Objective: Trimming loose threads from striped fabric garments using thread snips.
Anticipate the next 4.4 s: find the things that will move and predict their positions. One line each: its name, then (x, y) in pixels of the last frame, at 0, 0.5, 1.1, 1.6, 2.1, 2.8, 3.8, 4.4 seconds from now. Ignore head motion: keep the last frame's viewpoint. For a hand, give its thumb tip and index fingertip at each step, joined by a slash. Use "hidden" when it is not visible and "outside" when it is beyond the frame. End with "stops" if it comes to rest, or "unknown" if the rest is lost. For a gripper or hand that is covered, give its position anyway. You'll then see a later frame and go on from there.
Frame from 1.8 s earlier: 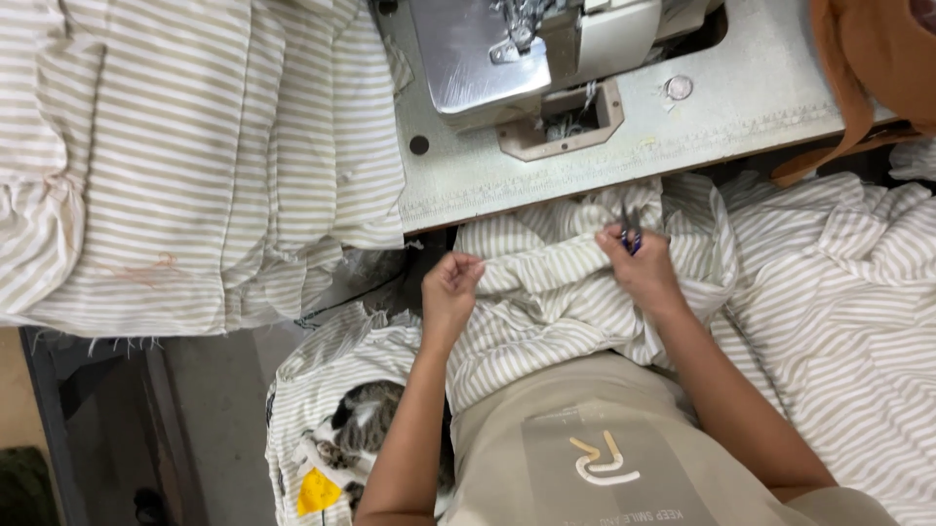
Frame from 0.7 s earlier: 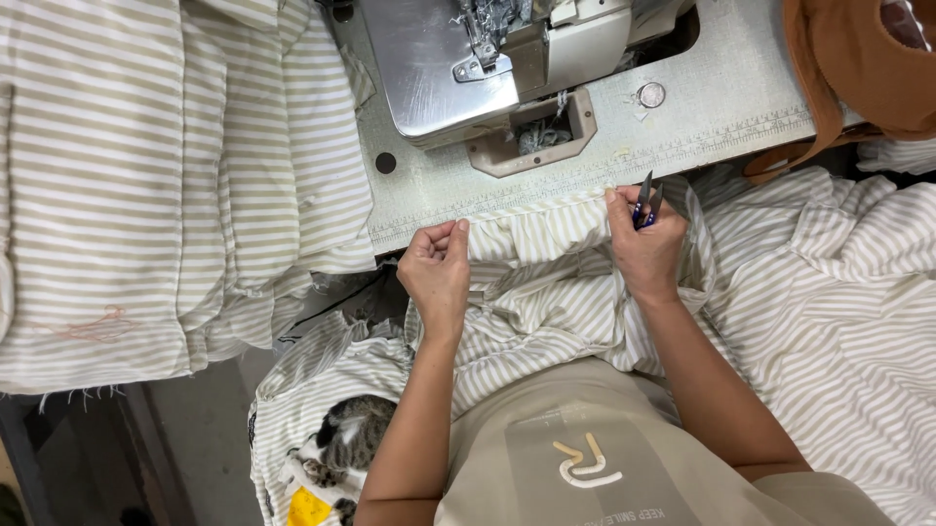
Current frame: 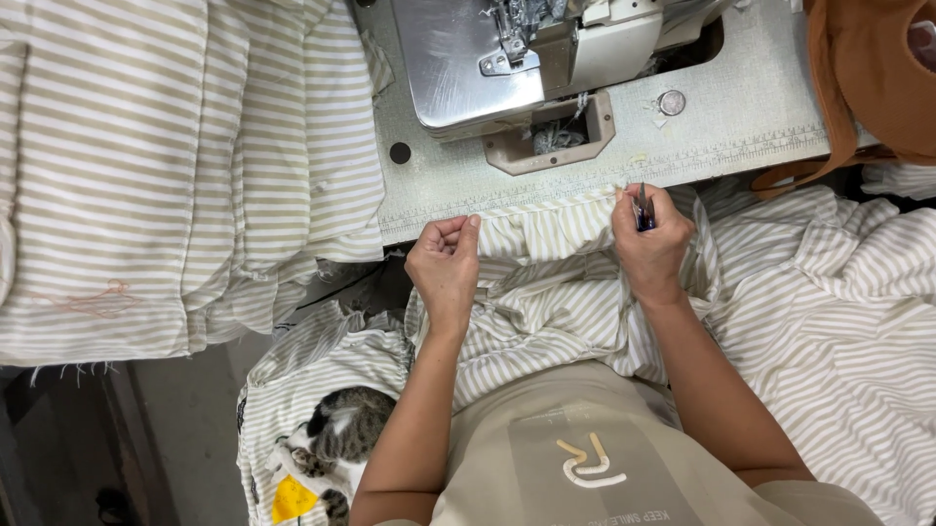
blue-handled thread snips: (643, 212) (635, 221) (645, 211) (657, 211) (663, 231) (637, 301) (729, 147) (729, 147)
beige and white striped garment: (556, 289) (552, 291) (554, 291) (566, 297) (576, 311) (587, 329) (546, 327) (531, 297)
left hand: (474, 218)/(467, 221) (472, 218)/(466, 220) (477, 219)/(471, 222) (583, 208)/(578, 193) (601, 231)/(601, 224) (605, 235)/(610, 236) (482, 173)/(480, 176) outside
right hand: (625, 194)/(627, 194) (625, 201)/(622, 197) (629, 194)/(630, 190) (623, 199)/(626, 193) (613, 219)/(615, 214) (631, 258)/(602, 271) (554, 232)/(553, 219) (606, 288)/(619, 260)

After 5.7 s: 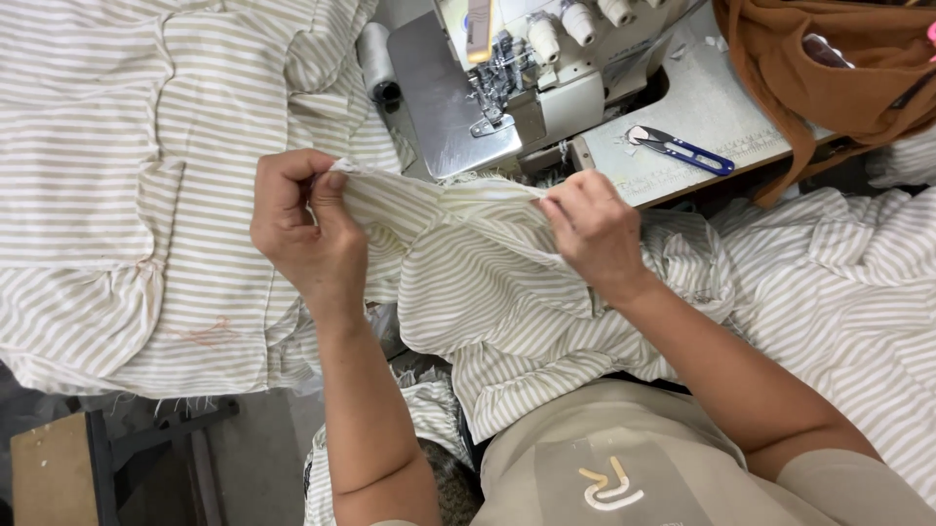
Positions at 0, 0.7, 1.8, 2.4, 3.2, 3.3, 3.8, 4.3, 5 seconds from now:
beige and white striped garment: (519, 307) (527, 312) (531, 294) (530, 293) (520, 283) (522, 280) (518, 272) (524, 272) (524, 276)
left hand: (326, 156)/(333, 170) (312, 174)/(318, 184) (448, 131)/(448, 141) (499, 165)/(494, 167) (487, 138)/(487, 138) (486, 135)/(488, 138) (480, 127)/(486, 128) (481, 127)/(482, 120) (485, 124)/(485, 119)
right hand: (543, 202)/(553, 204) (566, 254)/(565, 252) (653, 266)/(652, 264) (529, 187)/(530, 146) (511, 132)/(513, 132) (510, 128)/(514, 127) (510, 117)/(512, 114) stops

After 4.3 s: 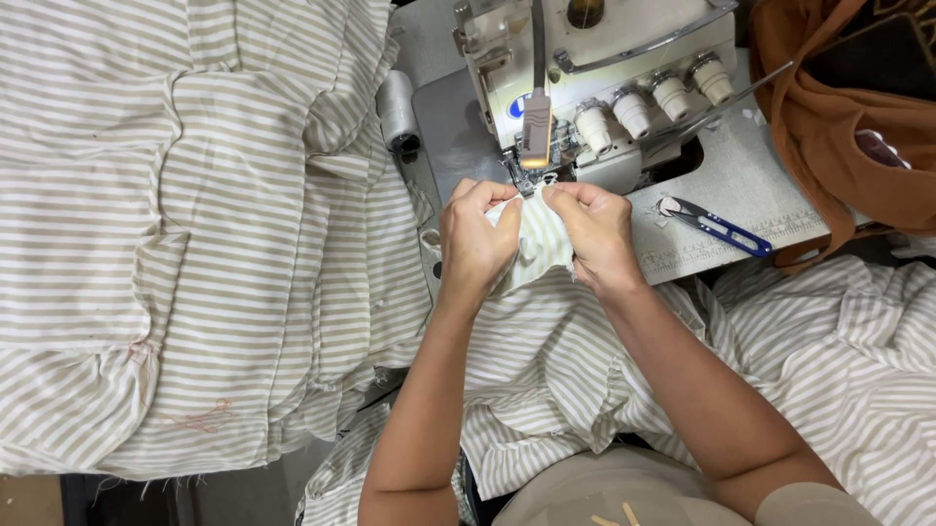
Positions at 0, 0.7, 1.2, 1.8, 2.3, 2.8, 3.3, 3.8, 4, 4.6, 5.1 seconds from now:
beige and white striped garment: (553, 354) (552, 358) (549, 348) (546, 350) (544, 349) (554, 349) (574, 350) (596, 351) (595, 347) (590, 339) (591, 339)
left hand: (514, 202)/(515, 193) (518, 198)/(517, 192) (519, 199)/(518, 194) (516, 199)/(516, 196) (512, 198)/(515, 195) (512, 193)/(514, 191) (556, 271)/(548, 260) (562, 258)/(570, 259) (546, 257)/(554, 261) stops
right hand: (545, 190)/(548, 187) (545, 189)/(546, 185) (543, 190)/(544, 188) (542, 189)/(544, 185) (542, 189)/(545, 185) (567, 222)/(571, 227) (578, 271)/(571, 257) (581, 271)/(569, 259) (576, 274)/(569, 264) stops

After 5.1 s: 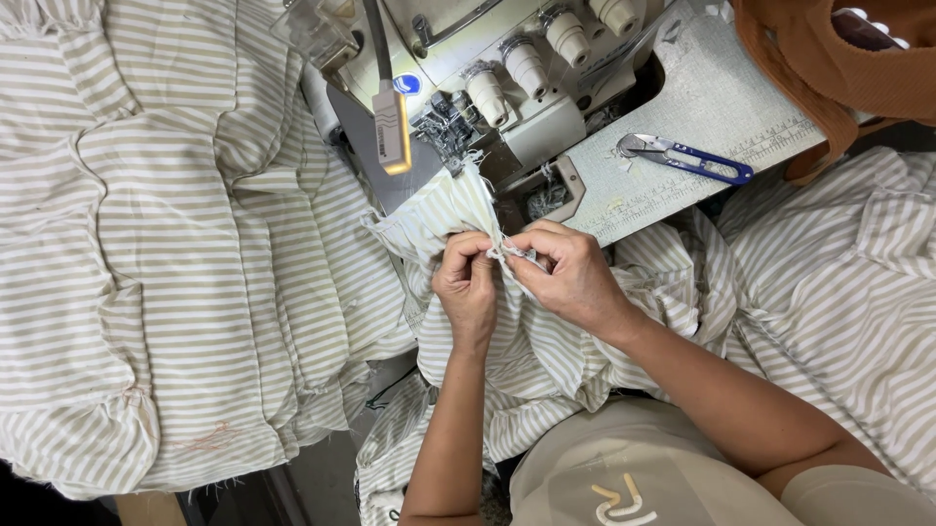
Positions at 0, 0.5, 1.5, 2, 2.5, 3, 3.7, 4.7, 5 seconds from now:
beige and white striped garment: (541, 321) (536, 330) (496, 320) (495, 318) (505, 323) (507, 322) (501, 321) (496, 305) (507, 299)
left hand: (487, 240)/(492, 246) (482, 253)/(497, 240) (426, 192)/(426, 180) (434, 209)/(439, 201) (470, 222)/(463, 201) (470, 222)/(461, 194) (463, 211)/(458, 181) (344, 220)/(341, 221) (469, 298)/(465, 277)
right hand: (513, 257)/(504, 250) (497, 251)/(504, 254) (486, 215)/(486, 219) (486, 190)/(490, 197) (492, 218)/(497, 231) (493, 224)/(498, 233) (491, 206)/(495, 218) (566, 393)/(604, 410) (570, 380)/(595, 400)

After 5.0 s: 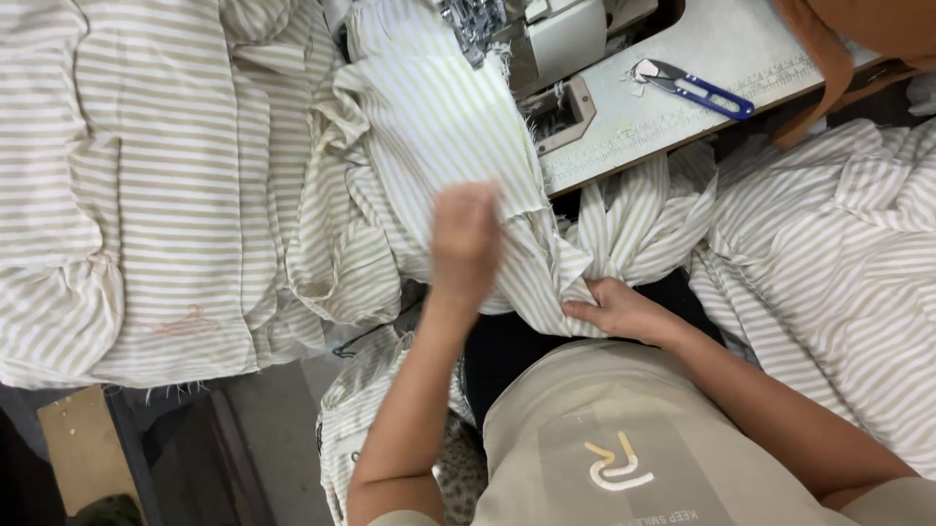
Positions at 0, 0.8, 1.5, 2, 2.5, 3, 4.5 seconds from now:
beige and white striped garment: (505, 219) (524, 229) (501, 230) (499, 224) (502, 218) (505, 221) (507, 210)
left hand: (472, 198)/(472, 176) (508, 212)/(517, 215) (431, 220)/(438, 210) (536, 241)/(519, 235) (525, 222)/(522, 231) (525, 224)/(519, 224) (467, 156)/(485, 154)
right hand: (560, 301)/(582, 324) (591, 284)/(605, 268) (529, 296)/(522, 283) (539, 265)/(539, 253) (536, 199)/(551, 178) (532, 215)/(535, 218) (517, 194)/(543, 217)

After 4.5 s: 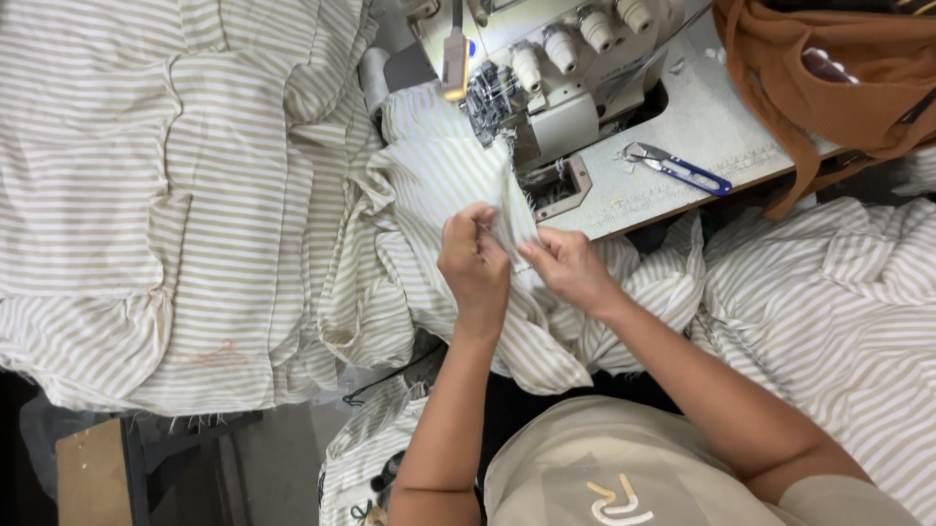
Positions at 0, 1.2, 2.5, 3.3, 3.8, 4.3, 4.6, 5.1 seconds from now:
beige and white striped garment: (512, 263) (501, 258) (508, 273) (484, 283) (495, 285) (511, 272) (516, 268) (520, 262)
left hand: (478, 216)/(493, 215) (530, 297)/(489, 287) (452, 240)/(445, 244) (434, 256)/(431, 255) (462, 247)/(464, 242) (503, 243)/(499, 242) (503, 243)/(501, 241) (505, 247)/(507, 236)
right hand: (521, 250)/(544, 271) (524, 274)/(538, 297) (549, 354)/(571, 377) (467, 230)/(470, 223) (476, 229)/(473, 216) (523, 224)/(541, 198) (531, 218)/(541, 206) (531, 237)/(543, 238)

